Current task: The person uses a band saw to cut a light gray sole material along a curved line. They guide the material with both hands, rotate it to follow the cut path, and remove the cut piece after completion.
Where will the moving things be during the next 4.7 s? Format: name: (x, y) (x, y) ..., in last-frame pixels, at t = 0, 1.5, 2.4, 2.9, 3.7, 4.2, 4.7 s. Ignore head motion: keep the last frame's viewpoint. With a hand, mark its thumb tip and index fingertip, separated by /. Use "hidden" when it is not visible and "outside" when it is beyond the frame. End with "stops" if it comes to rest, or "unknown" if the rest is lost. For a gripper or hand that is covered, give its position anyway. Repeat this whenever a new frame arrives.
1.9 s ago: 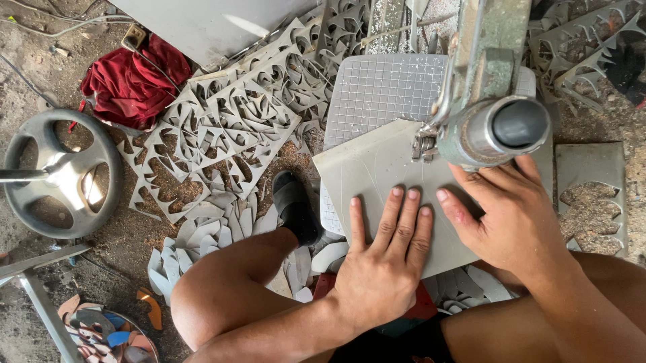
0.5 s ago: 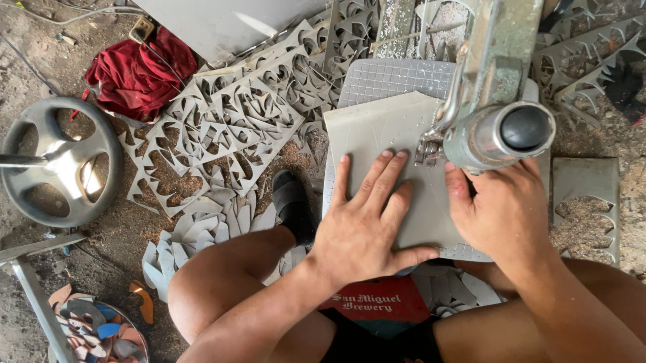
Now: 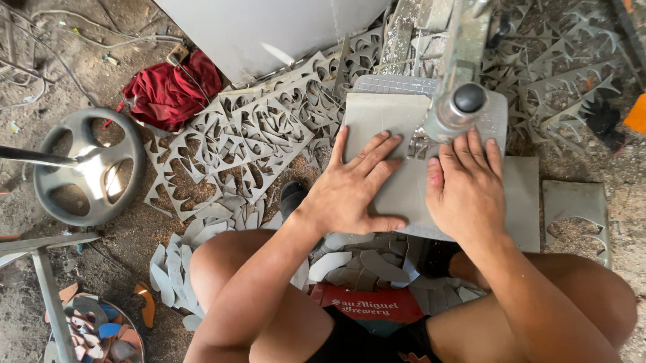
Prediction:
light gray sheet of sole material: (416, 161) (423, 146) (424, 132) (424, 122) (429, 102) (423, 106) (429, 101)
left hand: (405, 227)/(397, 159) (399, 210)/(390, 152) (395, 190)/(390, 131) (394, 178)/(388, 118) (389, 156)/(384, 108) (389, 156)/(374, 128) (408, 182)/(388, 140)
right hand: (431, 164)/(444, 143) (434, 215)/(444, 170) (428, 201)/(446, 162) (427, 190)/(443, 158) (415, 171)/(438, 156) (452, 189)/(463, 140) (441, 194)/(437, 125)

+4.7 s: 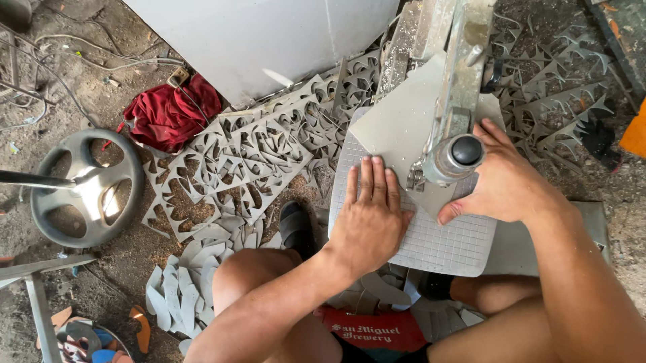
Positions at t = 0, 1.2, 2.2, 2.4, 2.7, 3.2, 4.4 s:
light gray sheet of sole material: (426, 133) (477, 138) (494, 160) (498, 167) (500, 197) (498, 200) (504, 143)
left hand: (408, 214)/(386, 171) (397, 175)/(408, 143) (415, 213)/(390, 152) (410, 210)/(390, 158) (402, 206)/(390, 159) (401, 198)/(397, 160) (403, 174)/(419, 147)
right hand: (441, 225)/(435, 155) (419, 216)/(443, 166) (451, 207)/(468, 157) (444, 212)/(477, 165) (430, 219)/(477, 174) (426, 213)/(481, 173) (442, 184)/(467, 140)

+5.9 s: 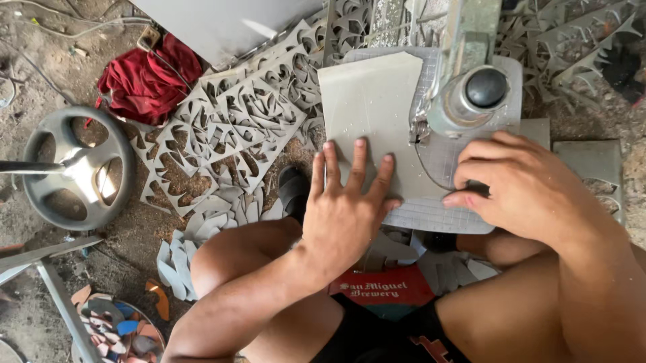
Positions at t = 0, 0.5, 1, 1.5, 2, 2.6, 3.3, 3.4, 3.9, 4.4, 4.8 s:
light gray sheet of sole material: (373, 126) (381, 128) (379, 124) (382, 123) (383, 116) (384, 104) (385, 91) (385, 90) (373, 83) (347, 103) (343, 112)
left hand: (397, 205)/(388, 159) (398, 203)/(396, 164) (398, 200)/(397, 161) (397, 196)/(396, 157) (395, 189)/(396, 150) (395, 178)/(397, 138) (395, 165)/(396, 124) (395, 164)/(396, 124) (398, 157)/(396, 119) (404, 174)/(394, 126) (412, 165)/(398, 111)
right hand: (444, 207)/(461, 186) (444, 210)/(461, 191) (447, 206)/(462, 190) (445, 201)/(466, 190) (444, 195)/(458, 184) (441, 181)/(453, 173) (441, 168)/(455, 153) (442, 166)/(454, 150) (450, 153)/(450, 135) (481, 124)/(474, 108) (471, 116)/(465, 101)

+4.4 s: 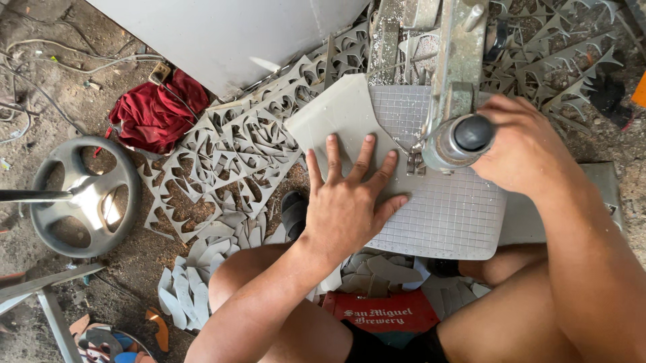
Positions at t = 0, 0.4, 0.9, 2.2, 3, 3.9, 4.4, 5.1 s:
light gray sheet of sole material: (348, 136) (344, 145) (339, 149) (347, 187) (384, 238) (420, 239) (424, 237) (425, 226)
left hand: (404, 202)/(393, 157) (412, 194)/(396, 143) (431, 202)/(386, 134) (423, 205)/(383, 148) (410, 256)/(381, 199) (422, 306)/(401, 228) (415, 285)/(393, 215) (411, 277)/(398, 212)
right hand: (476, 153)/(468, 139) (465, 146)/(460, 132) (470, 133)/(459, 121) (467, 212)/(466, 190) (426, 271)/(438, 222) (450, 265)/(458, 206) (448, 261)/(474, 210) (437, 262)/(455, 216)

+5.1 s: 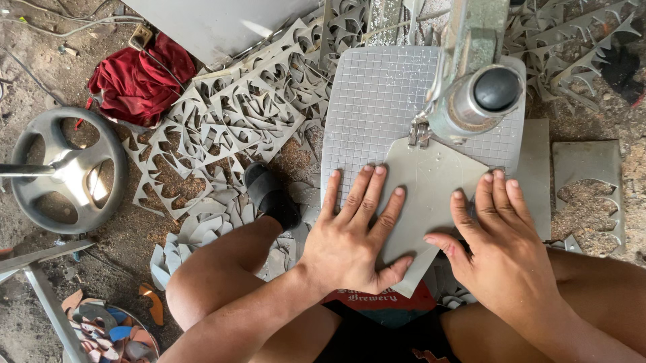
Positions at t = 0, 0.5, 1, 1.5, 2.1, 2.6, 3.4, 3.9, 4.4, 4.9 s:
light gray sheet of sole material: (426, 204) (427, 198) (428, 194) (427, 189) (429, 182) (430, 176) (429, 166) (425, 161) stops
left hand: (409, 258)/(397, 189) (410, 254)/(399, 184) (412, 249)/(401, 179) (412, 243)/(401, 174) (411, 233)/(402, 165) (411, 227)/(400, 160) (412, 212)/(394, 144) (421, 199)/(394, 130) (439, 190)/(393, 130) (394, 237)/(375, 165)
right hand: (436, 242)/(459, 194) (438, 236)/(459, 189) (438, 230)/(459, 182) (437, 224)/(458, 176) (436, 215)/(456, 170) (437, 209)/(455, 163) (437, 193)/(454, 149) (444, 176)/(445, 139) (462, 156)/(465, 134) (441, 233)/(455, 188)

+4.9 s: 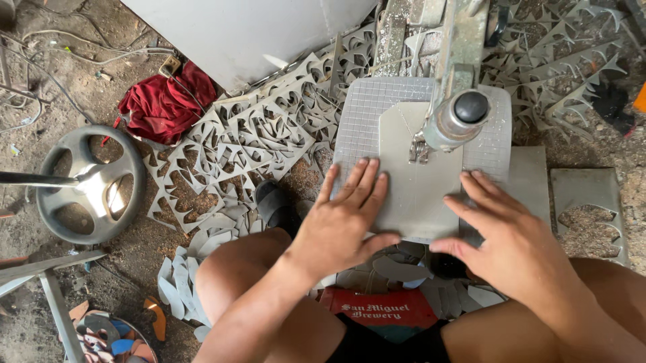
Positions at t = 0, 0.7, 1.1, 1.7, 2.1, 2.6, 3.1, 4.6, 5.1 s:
light gray sheet of sole material: (420, 171) (418, 164) (420, 157) (422, 141) (418, 130) (410, 120) (396, 112) (376, 123) (364, 132)
left hand: (396, 242)/(379, 176) (388, 231)/(384, 185) (389, 220)/(386, 177) (391, 207)/(387, 160) (395, 197)/(388, 150) (408, 191)/(386, 146) (418, 185)/(393, 146) (402, 177)/(374, 163) (407, 186)/(381, 151)
right hand: (439, 239)/(451, 199) (447, 229)/(449, 189) (450, 223)/(451, 185) (447, 207)/(448, 173) (454, 195)/(451, 161) (472, 171)/(464, 167) (484, 141)/(485, 130) (466, 97)/(467, 81) (467, 26)/(462, 48)

